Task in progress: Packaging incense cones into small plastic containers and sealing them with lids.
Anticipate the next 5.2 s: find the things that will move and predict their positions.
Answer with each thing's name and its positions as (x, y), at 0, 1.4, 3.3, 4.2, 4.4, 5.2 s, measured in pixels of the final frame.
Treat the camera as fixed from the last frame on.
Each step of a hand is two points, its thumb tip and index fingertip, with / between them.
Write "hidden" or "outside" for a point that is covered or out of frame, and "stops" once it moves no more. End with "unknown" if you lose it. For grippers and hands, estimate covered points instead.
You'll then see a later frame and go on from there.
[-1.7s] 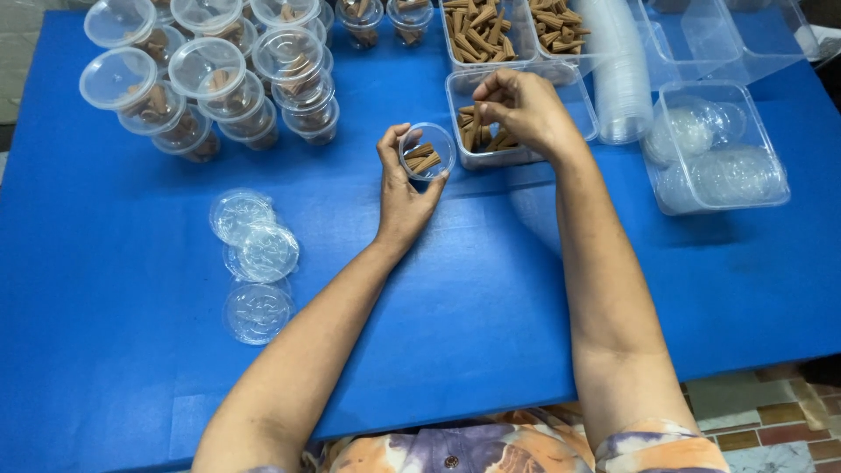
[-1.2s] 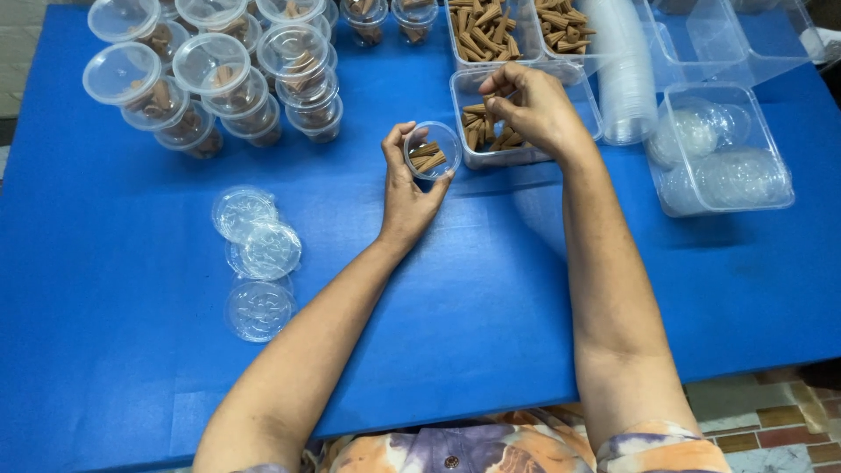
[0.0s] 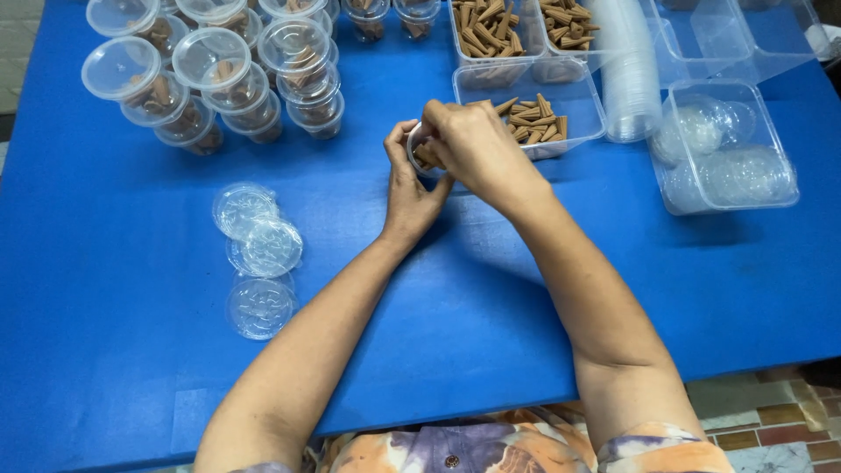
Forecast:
small clear plastic cup of incense cones: (423, 150) (427, 145) (404, 141) (412, 145) stops
clear round plastic lid: hidden hidden (288, 215) (302, 205) (314, 202) (315, 196)
left hand: (453, 170)/(413, 120) (450, 162)/(405, 122) (370, 193)/(357, 156) (432, 166)/(393, 129) (425, 175)/(360, 182) (439, 160)/(379, 125)
right hand: (434, 147)/(432, 135) (458, 97)/(458, 93) (307, 236)/(305, 224) (319, 252)/(287, 216) (330, 230)/(309, 205) (322, 216)/(320, 206)

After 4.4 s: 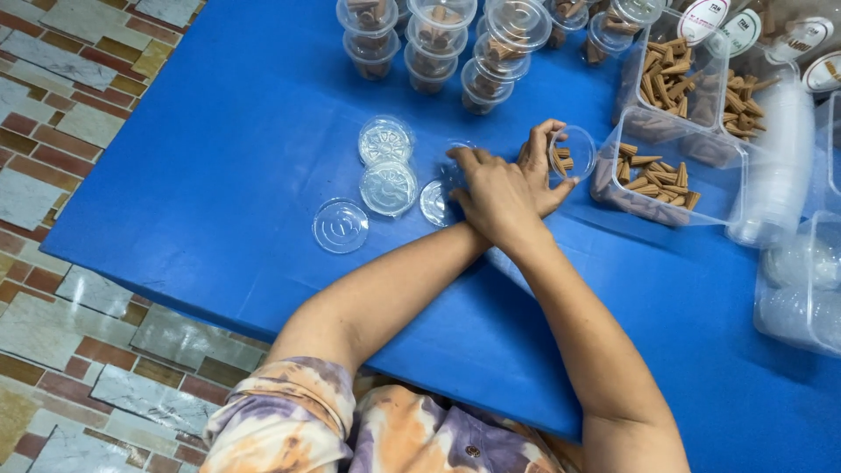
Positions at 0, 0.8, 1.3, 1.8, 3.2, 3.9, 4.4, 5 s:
small clear plastic cup of incense cones: (569, 152) (563, 148) (531, 131) (538, 134) (543, 138) (540, 143) (543, 146) (550, 142)
clear round plastic lid: (456, 160) (461, 156) (556, 114) (558, 123) (544, 132) (541, 140) (544, 143) (551, 140)
left hand: (560, 183)/(495, 163) (574, 177)/(540, 121) (555, 152)/(530, 103) (540, 169)/(531, 104) (541, 130)/(538, 113) (528, 120)/(547, 118) (532, 122)/(546, 117) (537, 121)/(538, 116)
right hand: (455, 191)/(450, 161) (456, 176)/(462, 166) (581, 116)/(587, 98) (582, 120)/(585, 109) (568, 122)/(562, 105) (567, 123)/(555, 121) (571, 119)/(559, 124) (580, 116)/(569, 121)

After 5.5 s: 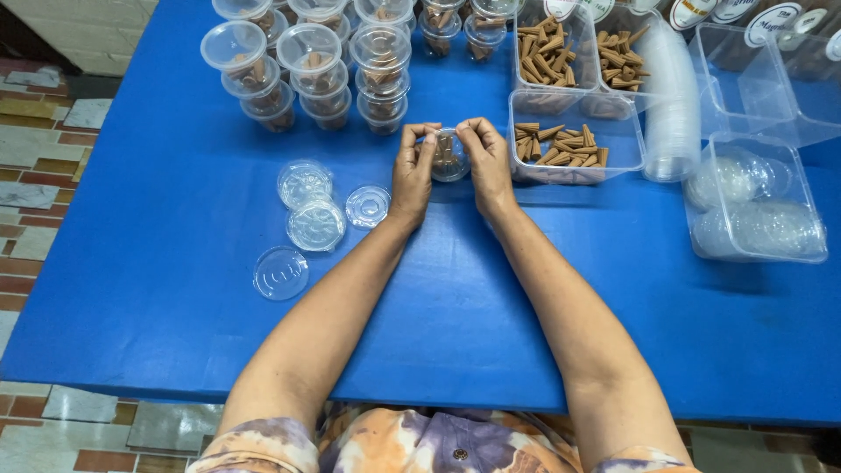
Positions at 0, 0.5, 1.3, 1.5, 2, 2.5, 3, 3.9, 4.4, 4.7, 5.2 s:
small clear plastic cup of incense cones: (448, 156) (448, 148) (441, 134) (434, 127) (443, 136) (446, 152) (453, 147) (438, 160) (444, 156) stops
clear round plastic lid: (448, 154) (448, 146) (441, 130) (434, 122) (443, 133) (446, 149) (453, 143) (438, 157) (444, 153) stops
left hand: (431, 133)/(437, 134) (426, 131)/(433, 123) (421, 129)/(423, 115) (416, 128)/(414, 110) (424, 133)/(428, 111) (432, 132)/(429, 134) (449, 143)/(434, 128) (422, 131)/(424, 125) (426, 131)/(431, 132) (425, 130)/(425, 125) (424, 129)/(427, 126)
right hand: (457, 124)/(454, 133) (466, 123)/(456, 126) (461, 123)/(462, 114) (453, 127)/(462, 111) (459, 127)/(461, 105) (459, 126)/(455, 124) (472, 121)/(464, 124) (447, 134)/(440, 133) (455, 127)/(448, 128) (459, 126)/(452, 127) (461, 126)/(456, 128)

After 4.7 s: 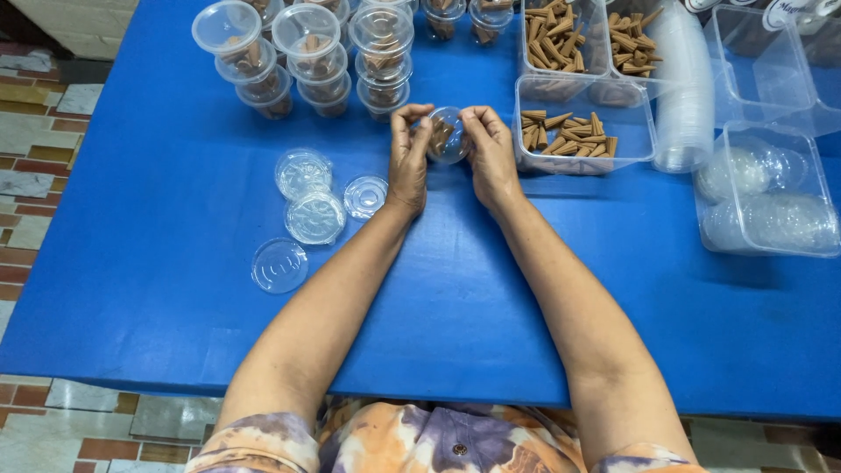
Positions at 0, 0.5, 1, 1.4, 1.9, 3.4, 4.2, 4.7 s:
small clear plastic cup of incense cones: (447, 137) (448, 137) (448, 134) (445, 127) (446, 127) (441, 120) (438, 115) (451, 113)
clear round plastic lid: (447, 134) (448, 134) (448, 132) (445, 124) (446, 123) (441, 113) (438, 109) (451, 106)
left hand: (426, 116)/(427, 111) (425, 115)/(428, 112) (424, 113)/(432, 106) (423, 117)/(427, 97) (429, 117)/(426, 86) (426, 116)/(421, 87) (423, 112)/(413, 81) (420, 114)/(409, 82)
right hand: (461, 112)/(454, 113) (464, 112)/(459, 114) (465, 113)/(461, 116) (466, 112)/(461, 113) (468, 112)/(463, 115) (462, 136)/(462, 103) (433, 152)/(468, 84) (439, 131)/(476, 81)

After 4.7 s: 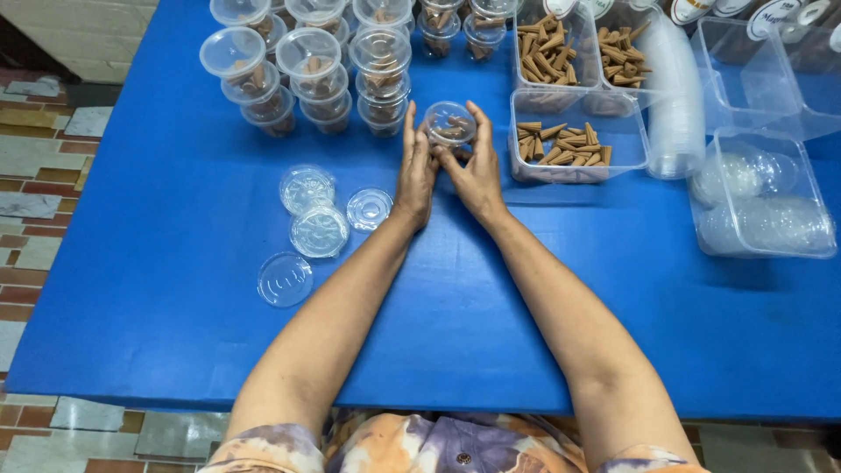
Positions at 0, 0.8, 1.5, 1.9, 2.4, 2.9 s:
small clear plastic cup of incense cones: (449, 129) outside outside outside stops
clear round plastic lid: (449, 122) outside outside outside outside hidden
left hand: (419, 130)/(409, 101) (427, 134)/(426, 118) (427, 132)/(426, 116) (427, 132)/(426, 117) (460, 152)/(457, 135) (476, 171)/(481, 158)
right hand: (438, 146)/(473, 98) outside outside outside (428, 125)/(427, 97) (442, 186)/(434, 171)

